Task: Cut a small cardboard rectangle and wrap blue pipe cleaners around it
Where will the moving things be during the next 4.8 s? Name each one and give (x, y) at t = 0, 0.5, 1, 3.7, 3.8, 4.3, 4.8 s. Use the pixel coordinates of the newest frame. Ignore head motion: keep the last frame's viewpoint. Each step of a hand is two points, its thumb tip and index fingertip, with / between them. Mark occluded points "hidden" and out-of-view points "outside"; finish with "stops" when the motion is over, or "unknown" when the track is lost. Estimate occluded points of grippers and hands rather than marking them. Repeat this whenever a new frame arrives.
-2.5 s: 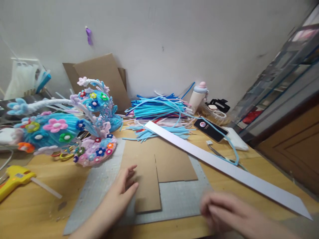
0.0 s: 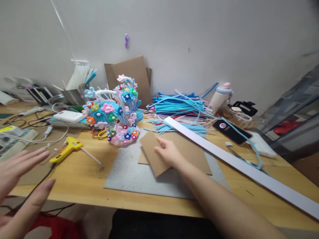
small cardboard rectangle: (156, 154) (182, 167) (259, 163) (199, 144) (189, 150) (184, 166) (174, 163)
medium rectangular cardboard sheet: (182, 153) (182, 153) (176, 148) (176, 143) (187, 143) stops
right hand: (154, 150)/(148, 138) (182, 161)/(176, 147) (264, 158)/(252, 157) (205, 144)/(199, 138) (196, 150)/(188, 145) (194, 149)/(191, 158) (187, 158)/(180, 158)

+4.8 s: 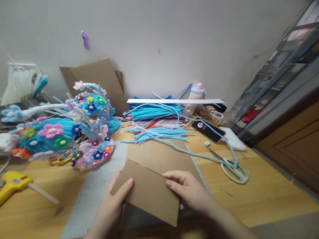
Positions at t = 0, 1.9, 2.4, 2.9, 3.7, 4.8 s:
small cardboard rectangle: (149, 193) (131, 186) (134, 185) (132, 184) (130, 174) (124, 169)
pale green scissors: (228, 166) hidden (223, 147) (194, 171) (174, 180) (162, 203)
long light blue pipe cleaner: (230, 165) (230, 165) (210, 144) (214, 165) stops
left hand: (135, 177)/(133, 171) (137, 183)/(139, 175) (141, 186)/(146, 179) (139, 186)/(143, 176) (147, 188)/(148, 194) (141, 182)/(140, 187)

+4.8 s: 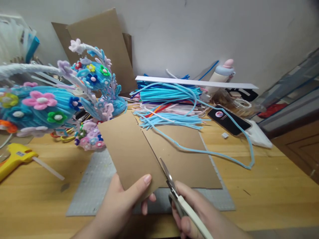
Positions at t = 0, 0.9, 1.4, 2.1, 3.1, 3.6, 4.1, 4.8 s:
small cardboard rectangle: (132, 156) (131, 155) (131, 157) (131, 157) (147, 168) (137, 161) (138, 164) (137, 165)
pale green scissors: (177, 198) (177, 198) (177, 198) (178, 197) (189, 183) (179, 198) stops
left hand: (154, 175)/(151, 179) (154, 175)/(151, 180) (154, 176)/(151, 181) (153, 175)/(151, 185) (158, 177)/(156, 167) (151, 170)/(150, 161) (154, 170)/(148, 167) (153, 170)/(148, 169)
right hand: (179, 232)/(176, 210) (176, 238)/(178, 212) (180, 229)/(175, 212) (178, 224)/(178, 213) (176, 197)/(176, 190) (175, 237)/(174, 211) (173, 229)/(171, 212) (173, 217)/(165, 210)

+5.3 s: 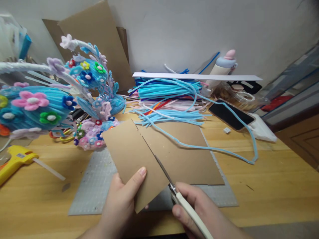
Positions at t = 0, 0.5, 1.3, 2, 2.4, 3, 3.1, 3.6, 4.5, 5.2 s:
small cardboard rectangle: (136, 164) (136, 165) (142, 171) (148, 178) (145, 178) (144, 177) (144, 176) stops
pale green scissors: (177, 195) (176, 193) (182, 192) (180, 193) (178, 197) (178, 190) (177, 189) (176, 190) (175, 190) (173, 188)
left hand: (150, 168)/(147, 168) (149, 168)/(146, 162) (147, 169)/(146, 164) (154, 175)/(152, 172) (150, 176)/(152, 173) (151, 173)/(146, 168) (151, 172)/(145, 166) (148, 170)/(145, 167) (148, 171)/(144, 172) (147, 170)/(142, 172)
right hand: (169, 215)/(168, 212) (171, 207)/(172, 208) (182, 206)/(182, 207) (178, 208)/(168, 207) (187, 217)/(169, 225) (179, 206)/(178, 212) (177, 203)/(179, 213) (177, 202)/(174, 213) (173, 201)/(171, 213) (173, 198)/(168, 210)

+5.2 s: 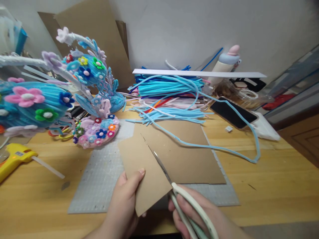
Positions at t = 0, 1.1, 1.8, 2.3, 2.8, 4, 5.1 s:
small cardboard rectangle: (144, 173) (144, 181) (152, 189) (153, 191) (153, 191) (152, 192) (139, 193)
pale green scissors: (174, 187) (179, 190) (181, 187) (182, 189) (182, 189) (181, 192) (191, 178)
left hand: (148, 169)/(142, 171) (141, 162)/(144, 165) (148, 169)/(149, 172) (149, 170)/(150, 172) (149, 168)/(150, 170) (150, 169)/(148, 167) (142, 176)/(145, 185)
right hand: (175, 198)/(168, 209) (177, 203)/(176, 213) (184, 192)/(171, 200) (185, 194)/(168, 201) (186, 193)/(166, 195) (185, 197)/(168, 199) (192, 192)/(180, 187)

